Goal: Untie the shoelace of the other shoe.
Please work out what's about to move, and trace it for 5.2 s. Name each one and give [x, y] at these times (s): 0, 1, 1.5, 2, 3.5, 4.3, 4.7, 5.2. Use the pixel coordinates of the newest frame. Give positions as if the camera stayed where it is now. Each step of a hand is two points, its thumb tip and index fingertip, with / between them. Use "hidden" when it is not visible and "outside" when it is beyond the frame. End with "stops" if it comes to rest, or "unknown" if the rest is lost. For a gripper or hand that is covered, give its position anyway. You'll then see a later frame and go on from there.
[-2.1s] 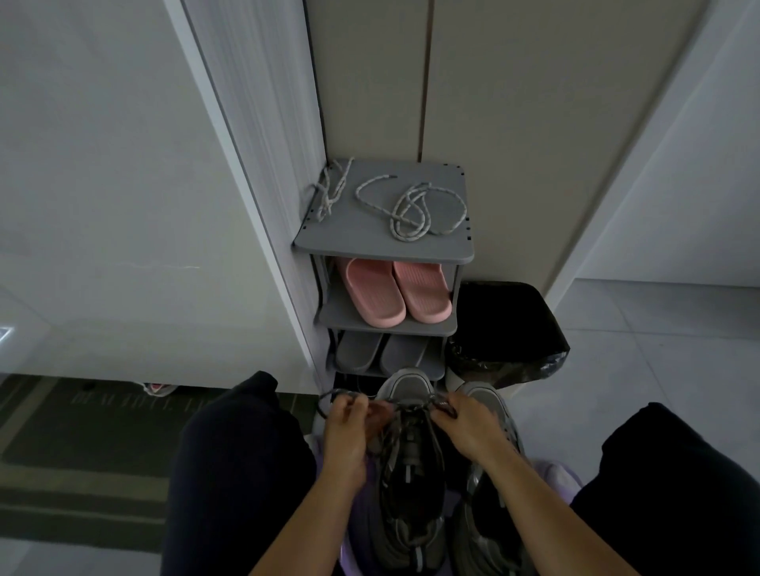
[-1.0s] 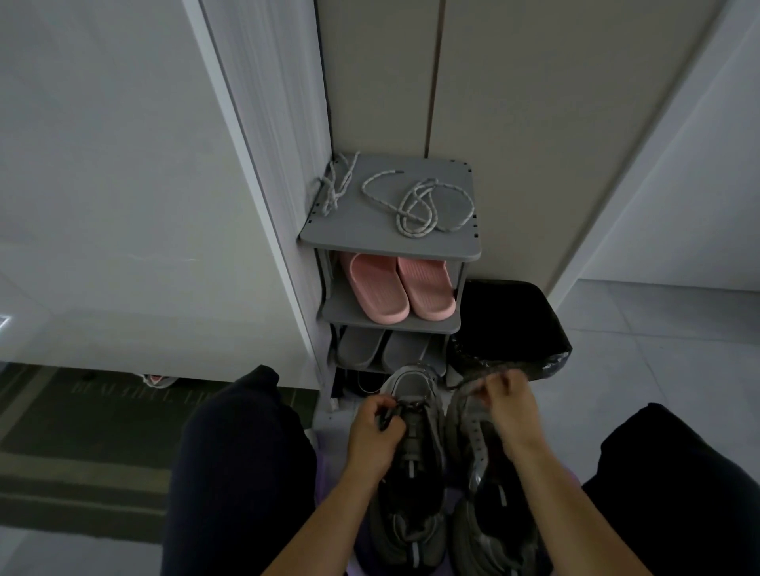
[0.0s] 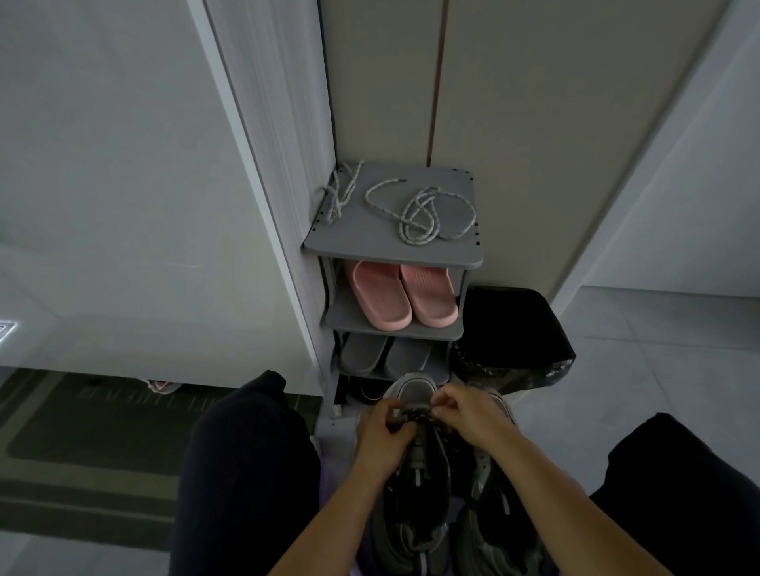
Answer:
dark speckled shoelace: [418, 414] [426, 407] [410, 408] [410, 408] [415, 407] [394, 356] [444, 401] [451, 395]
left hand: [413, 426]/[407, 405] [404, 411]/[406, 406] [362, 393]/[366, 397] [364, 394]/[366, 404] [361, 353]/[363, 355] [369, 323]/[375, 334] [408, 398]/[412, 411] [405, 397]/[407, 412]
right hand: [432, 404]/[431, 401] [438, 382]/[438, 384] [481, 392]/[484, 395] [455, 386]/[465, 400] [465, 404]/[471, 408] [444, 408]/[449, 410] [447, 393]/[455, 399] [450, 389]/[453, 387]

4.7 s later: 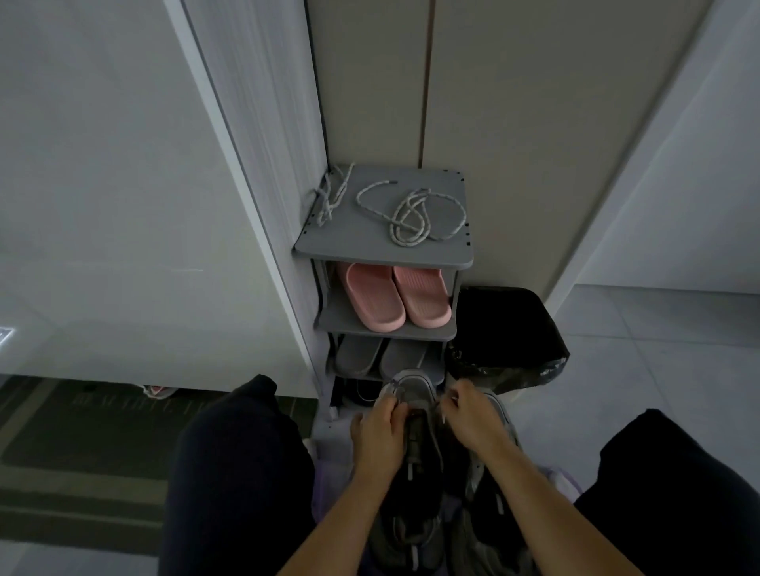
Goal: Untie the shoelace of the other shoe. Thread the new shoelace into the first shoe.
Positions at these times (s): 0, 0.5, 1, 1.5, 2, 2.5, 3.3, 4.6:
dark speckled shoelace: [437, 401] [445, 396] [452, 406] [460, 344] [528, 274] hidden hidden hidden
light grey shoelace: [411, 217] [411, 217] [411, 217] [411, 217] [411, 217] [411, 217] [414, 247] [460, 497]
grey sneaker: [412, 475] [411, 475] [411, 475] [411, 472] [411, 454] [413, 436] [418, 463] [418, 463]
left hand: [402, 400]/[406, 413] [398, 399]/[401, 413] [405, 408]/[403, 417] [457, 338]/[455, 345] [405, 407]/[391, 398] [404, 385]/[395, 377] [406, 357]/[419, 370] [410, 428]/[426, 451]
right hand: [441, 394]/[448, 400] [444, 390]/[446, 388] [447, 380]/[445, 391] [443, 347]/[436, 318] [555, 226]/[543, 223] [510, 239]/[510, 238] [451, 290]/[451, 297] [533, 362]/[517, 365]

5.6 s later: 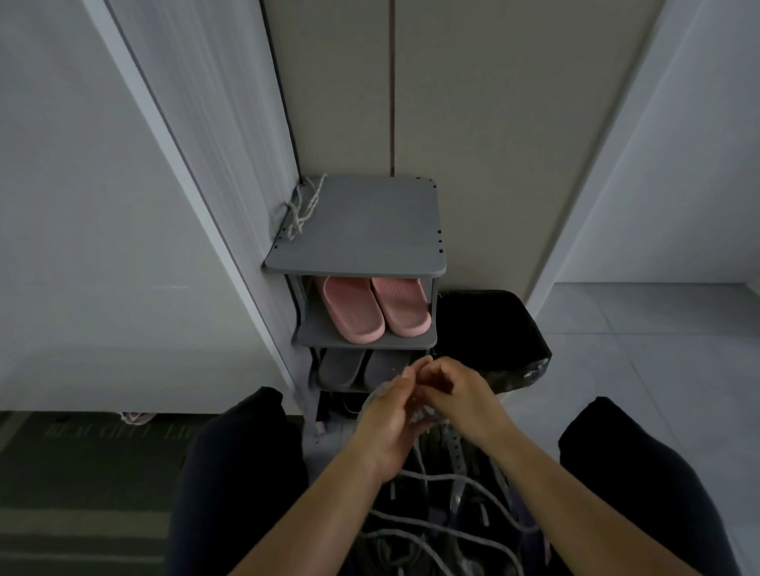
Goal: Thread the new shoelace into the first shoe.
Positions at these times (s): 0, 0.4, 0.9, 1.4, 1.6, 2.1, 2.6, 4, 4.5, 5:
light grey shoelace: [445, 508] [434, 498] [426, 503] [430, 505] [430, 505] [431, 506] [435, 512] [422, 499] [412, 510] [406, 516]
grey sneaker: [410, 496] [410, 496] [396, 474] [398, 476] [400, 475] [401, 479] [409, 480] [395, 474] [392, 481] [387, 487]
left hand: [413, 371]/[437, 362] [415, 369]/[437, 368] [400, 429]/[395, 416] [404, 425]/[399, 416] [400, 424]/[398, 416] [402, 437]/[402, 429] [413, 440]/[409, 435] [386, 414]/[389, 404] [384, 434]/[372, 419] [372, 436]/[376, 416]
right hand: [412, 388]/[413, 379] [411, 381]/[408, 380] [422, 405]/[421, 406] [412, 415]/[411, 412] [413, 406]/[408, 404] [405, 416]/[411, 410] [413, 432]/[413, 417] [428, 349]/[418, 358] [387, 409]/[390, 404] [383, 419]/[391, 419]

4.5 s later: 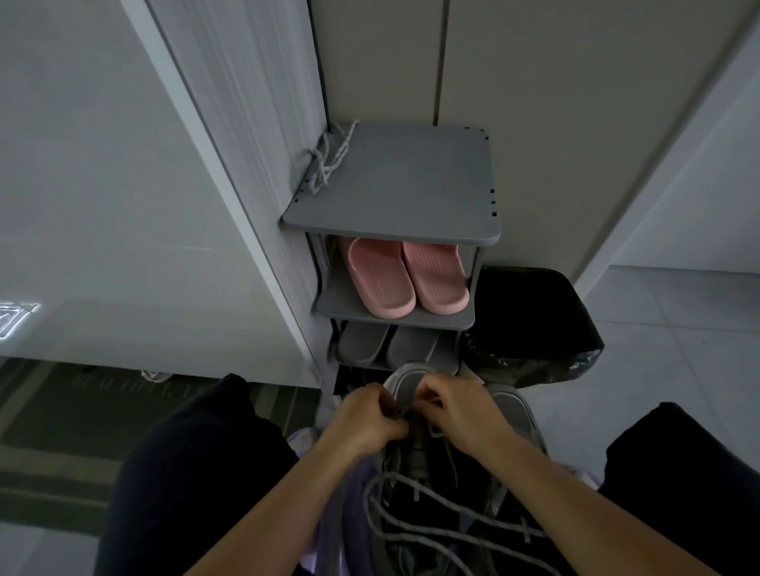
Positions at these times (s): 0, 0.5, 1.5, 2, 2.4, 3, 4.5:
light grey shoelace: [435, 511] [428, 516] [431, 509] [433, 509] [422, 479] [430, 521] [479, 416]
grey sneaker: [416, 481] [410, 487] [416, 482] [416, 482] [409, 469] [417, 509] [404, 516]
left hand: [408, 423]/[395, 404] [394, 424]/[399, 402] [331, 342]/[335, 345] [410, 383]/[410, 385] [331, 300]/[335, 302] [396, 407]/[414, 424] [454, 317]/[474, 312]
right hand: [413, 396]/[417, 390] [407, 407]/[416, 406] [428, 428]/[440, 400] [424, 424]/[440, 405] [439, 424]/[445, 393] [444, 450]/[448, 436] [438, 318]/[438, 347]

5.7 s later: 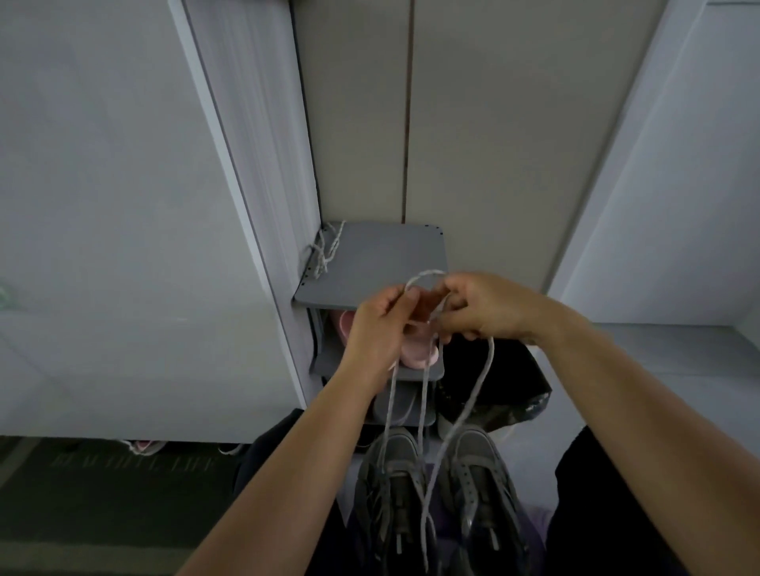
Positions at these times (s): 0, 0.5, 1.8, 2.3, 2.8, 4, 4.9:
light grey shoelace: [426, 368] [392, 390] [379, 443] [419, 376] [405, 324] [387, 291] [369, 428]
left hand: [414, 287]/[432, 293] [399, 333]/[402, 332] [357, 401]/[361, 400] [407, 288]/[419, 295] [409, 220]/[425, 230] [385, 168]/[408, 173] [367, 441]/[372, 457]
right hand: [432, 328]/[425, 311] [403, 410]/[412, 403] [433, 475]/[428, 468] [419, 331]/[415, 324] [427, 228]/[439, 222] [464, 100]/[447, 96] [417, 469]/[420, 448]

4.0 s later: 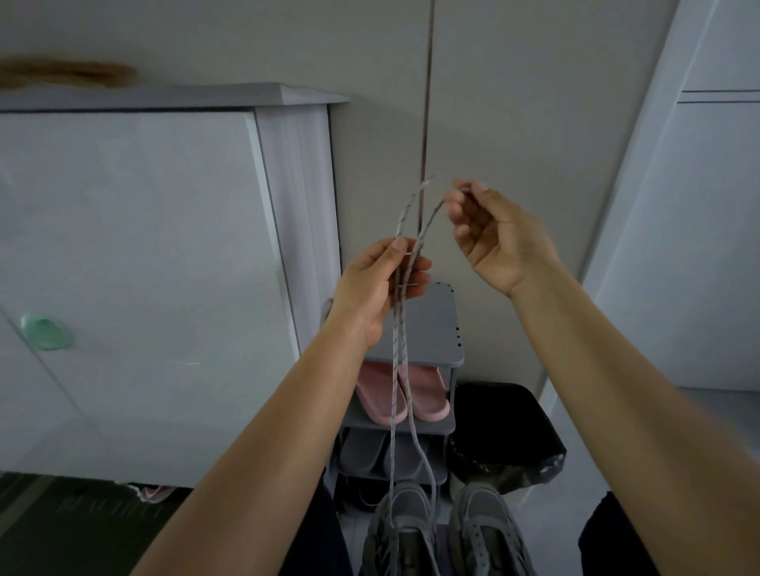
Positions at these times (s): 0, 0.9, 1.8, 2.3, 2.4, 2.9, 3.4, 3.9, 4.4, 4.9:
light grey shoelace: [401, 344] [379, 481] [421, 320] [418, 316] [418, 315] [385, 411] [409, 520] [396, 531] stops
grey sneaker: [401, 537] [406, 570] [400, 528] [400, 528] [400, 528] [400, 528] outside outside stops
left hand: [403, 242]/[421, 247] [377, 496]/[382, 512] [410, 209]/[425, 206] [418, 175]/[433, 168] [417, 174]/[434, 169] [392, 313]/[400, 317] [414, 529]/[393, 518] [382, 544]/[388, 529] stops
right hand: [467, 192]/[453, 190] [427, 528]/[430, 506] [446, 202]/[431, 216] [424, 137]/[410, 160] [419, 134]/[402, 154] [436, 280]/[417, 298] [420, 505]/[427, 512] [402, 528]/[401, 526] [402, 525]/[404, 527] [398, 529]/[396, 527]

